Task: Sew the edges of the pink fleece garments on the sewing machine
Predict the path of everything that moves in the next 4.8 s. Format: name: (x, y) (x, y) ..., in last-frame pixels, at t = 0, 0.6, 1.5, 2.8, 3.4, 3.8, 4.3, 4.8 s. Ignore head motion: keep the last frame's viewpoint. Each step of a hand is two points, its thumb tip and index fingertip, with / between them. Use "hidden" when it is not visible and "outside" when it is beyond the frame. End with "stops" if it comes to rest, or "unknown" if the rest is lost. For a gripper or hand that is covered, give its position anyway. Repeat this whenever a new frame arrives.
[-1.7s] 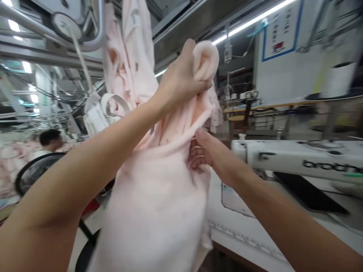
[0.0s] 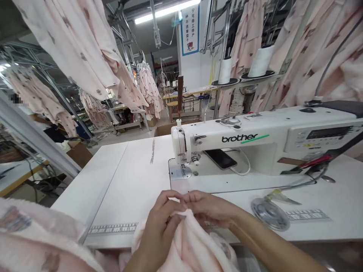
pink fleece garment with bear print: (190, 246) (181, 222) (190, 227) (191, 221) (194, 224) (192, 223) (194, 218) (191, 216)
left hand: (177, 213)/(186, 215) (176, 194)/(176, 185) (181, 175)/(182, 176) (179, 170)/(182, 170) stops
right hand: (181, 211)/(185, 214) (184, 195)/(180, 202) (191, 174)/(191, 177) (193, 169)/(192, 171) (194, 169)/(192, 169) (193, 168)/(191, 170) (190, 167)/(191, 169) (194, 165)/(194, 169)

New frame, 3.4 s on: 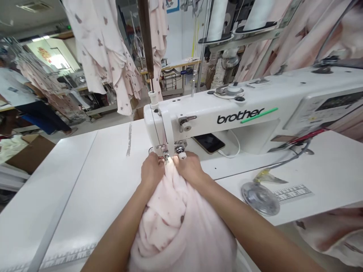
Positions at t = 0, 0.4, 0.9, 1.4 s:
pink fleece garment with bear print: (180, 223) (178, 221) (179, 215) (176, 215)

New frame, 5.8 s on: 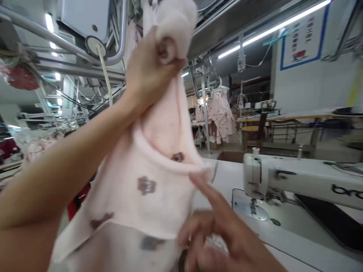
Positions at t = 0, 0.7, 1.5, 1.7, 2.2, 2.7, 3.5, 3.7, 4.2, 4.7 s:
pink fleece garment with bear print: (147, 178) (208, 225) outside outside outside outside (253, 259) (252, 253) (254, 267) (254, 268)
left hand: (183, 57)/(168, 45) (173, 188)/(170, 189) (279, 249)/(292, 244) (237, 235)/(244, 231) (250, 237)/(265, 248) (253, 250)/(272, 265) (256, 231)/(255, 215) (249, 222)/(253, 223) (255, 211)/(254, 214) (251, 206)/(254, 210)
right hand: (199, 239)/(193, 192) (280, 225)/(279, 240) (315, 241)/(317, 244) (264, 249)/(269, 265) (281, 254)/(274, 263) (270, 248)/(277, 259) (265, 234)/(254, 239) (260, 227)/(253, 227) (262, 214)/(265, 219) (269, 215)/(266, 217)

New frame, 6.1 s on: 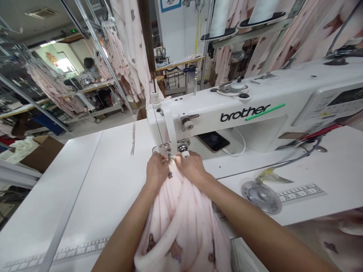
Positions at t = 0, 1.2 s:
pink fleece garment with bear print: (181, 225) (180, 204)

